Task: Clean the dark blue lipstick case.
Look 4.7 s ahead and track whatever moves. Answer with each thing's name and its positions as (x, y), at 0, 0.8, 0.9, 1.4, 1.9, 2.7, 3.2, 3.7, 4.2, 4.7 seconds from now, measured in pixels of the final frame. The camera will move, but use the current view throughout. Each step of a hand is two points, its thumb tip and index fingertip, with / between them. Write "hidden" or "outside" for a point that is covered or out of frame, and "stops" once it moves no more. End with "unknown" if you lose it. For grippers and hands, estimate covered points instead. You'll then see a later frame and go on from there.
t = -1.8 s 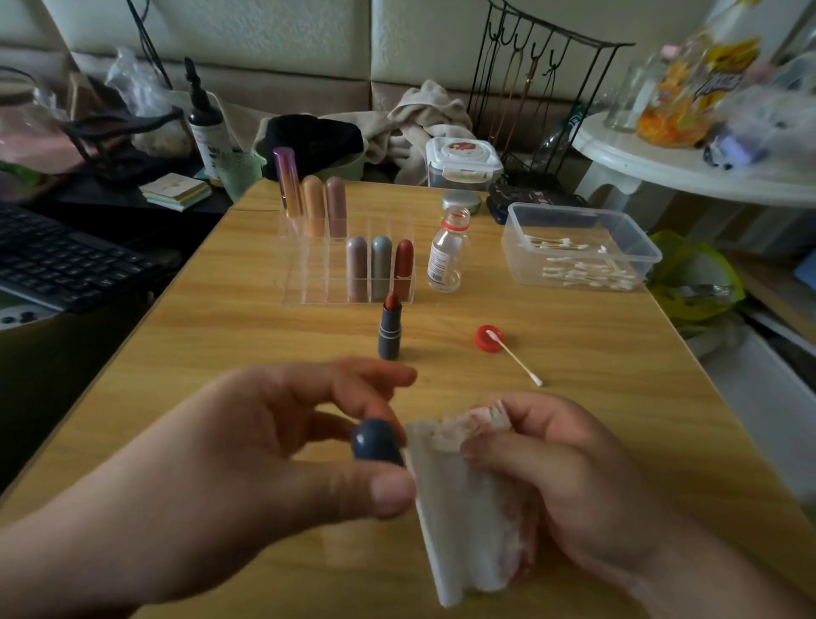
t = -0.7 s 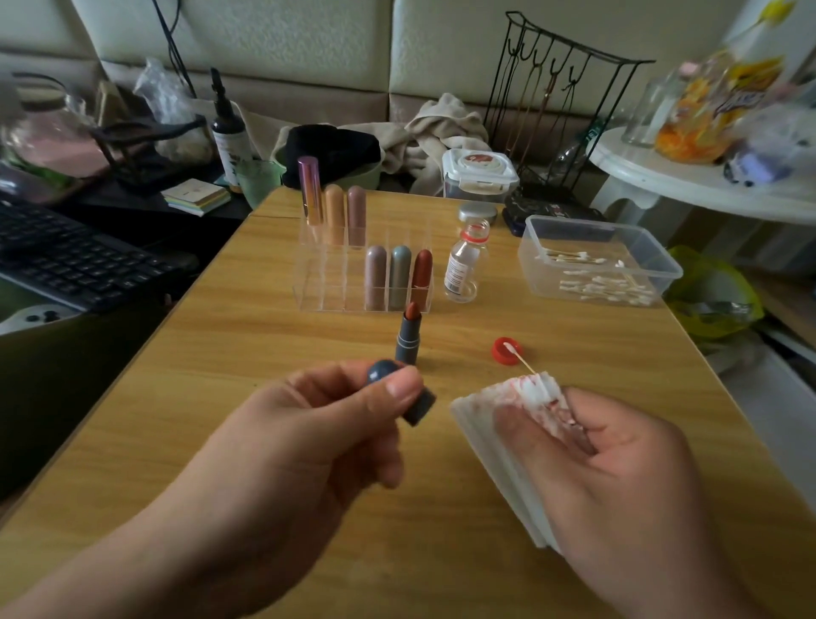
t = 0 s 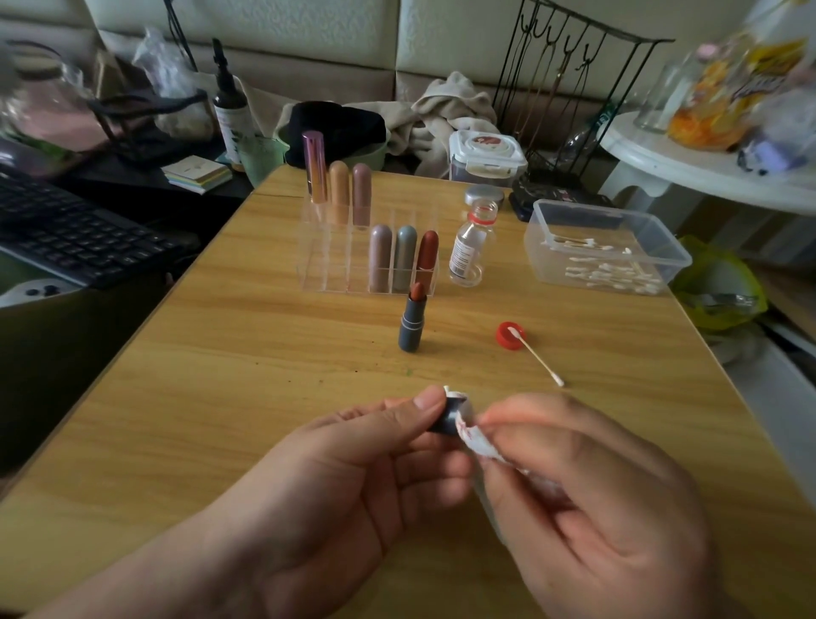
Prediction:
dark blue lipstick cap: (442, 413) (436, 404) (439, 409) (446, 436) (453, 430) (451, 441) (437, 430) (467, 446) (454, 454) (419, 428)
stained white tissue: (493, 453) (489, 517) (503, 514) (503, 459) (533, 493) (532, 517) (504, 448) (513, 450) (530, 524) (549, 483)
left hand: (453, 409)/(478, 422) (458, 430)/(439, 385) (454, 431)/(436, 403) (463, 380)/(439, 469) (478, 463)/(458, 419) (471, 475)/(471, 423) (459, 408)/(446, 482) (467, 442)/(462, 487) (462, 471)/(470, 426) (434, 476)/(446, 434)
right hand: (484, 438)/(478, 427) (449, 521)/(478, 377) (450, 483)/(489, 365) (467, 454)/(468, 378) (485, 446)/(505, 320) (481, 480)/(462, 349) (458, 474)/(482, 314) (474, 491)/(504, 308) (486, 510)/(434, 391) (539, 444)/(478, 354)

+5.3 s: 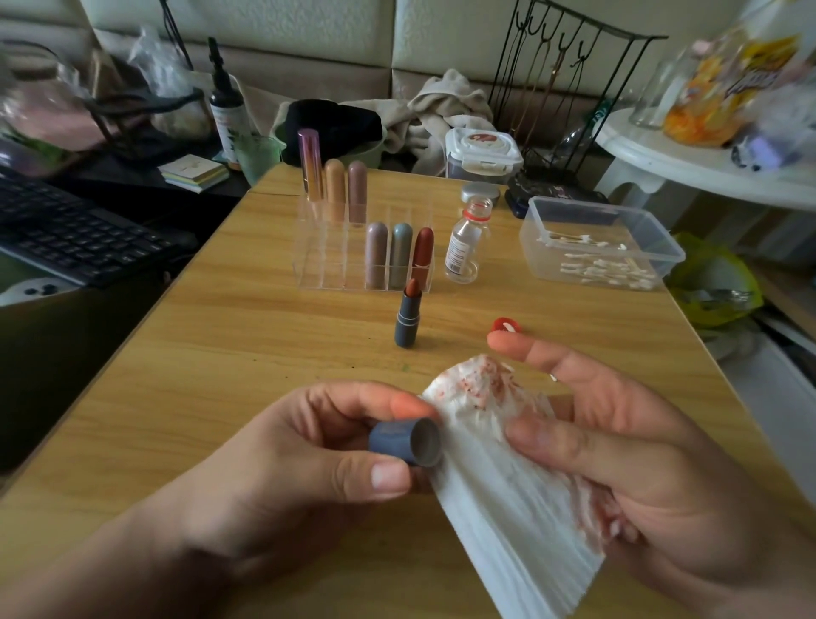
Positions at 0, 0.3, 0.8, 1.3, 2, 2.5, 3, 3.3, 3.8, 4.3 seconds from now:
dark blue lipstick cap: (403, 440) (370, 409) (388, 376) (422, 375) (420, 372) (421, 381) (428, 369) (424, 385) (431, 384) (448, 390)
stained white tissue: (513, 485) (453, 457) (462, 459) (475, 458) stops
wooden cotton swab: (530, 352) (530, 352) (530, 352) (531, 346) (550, 318) (542, 319) (554, 304) (548, 307) (566, 307) (549, 377)
left hand: (409, 481)/(439, 426) (391, 442)/(401, 411) (399, 397)/(410, 391) (435, 398)/(443, 382) (451, 424)/(437, 389) (446, 428)/(439, 401) (455, 404)/(446, 381) (452, 436)/(450, 406) (457, 424)/(448, 379) (445, 387)/(482, 385)
right hand: (523, 451)/(488, 341) (488, 432)/(502, 332) (472, 444)/(500, 418) (531, 360)/(545, 350) (555, 316)/(556, 342) (550, 323)/(547, 329) (555, 302)/(560, 328) (545, 310)/(548, 311) (589, 313)/(579, 311) (554, 388)/(568, 383)

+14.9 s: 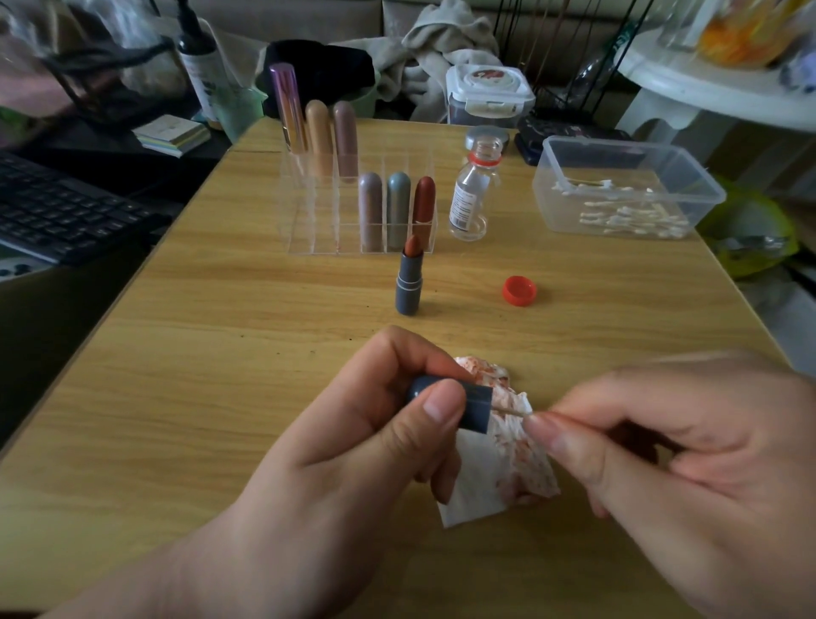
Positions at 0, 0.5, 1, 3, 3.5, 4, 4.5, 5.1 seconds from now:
dark blue lipstick cap: (455, 403) (367, 304) (359, 296) (358, 306) stops
wooden cotton swab: hidden (636, 310) (583, 307) hidden hidden (580, 364) (566, 379) (595, 367)
open dark blue lipstick tube: (409, 279) (409, 279) (409, 279) hidden hidden (460, 384) (458, 382) (466, 370)
left hand: (447, 402)/(460, 392) (410, 339)/(389, 310) (386, 305)/(376, 287) unknown

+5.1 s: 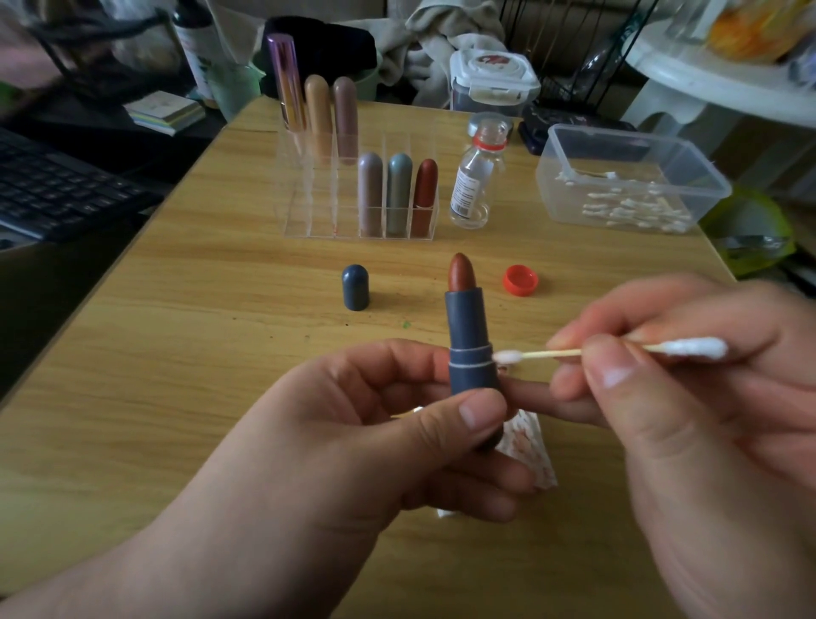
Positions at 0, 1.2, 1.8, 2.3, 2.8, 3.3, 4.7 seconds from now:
wooden cotton swab: (608, 351) (597, 355) (588, 363) (598, 356) (590, 371) (608, 361) (602, 369)
left hand: (530, 444)/(514, 401) (510, 401)/(523, 377) (512, 441)/(511, 389) (491, 408)/(497, 379) (524, 436)/(517, 395) (526, 451)/(481, 387) (497, 447)/(509, 387)
right hand: (604, 334)/(640, 373) (585, 331)/(610, 374) (591, 348)/(606, 385) (590, 333)/(612, 370) (589, 344)/(603, 398) (606, 342)/(621, 376) (603, 349)/(622, 394)

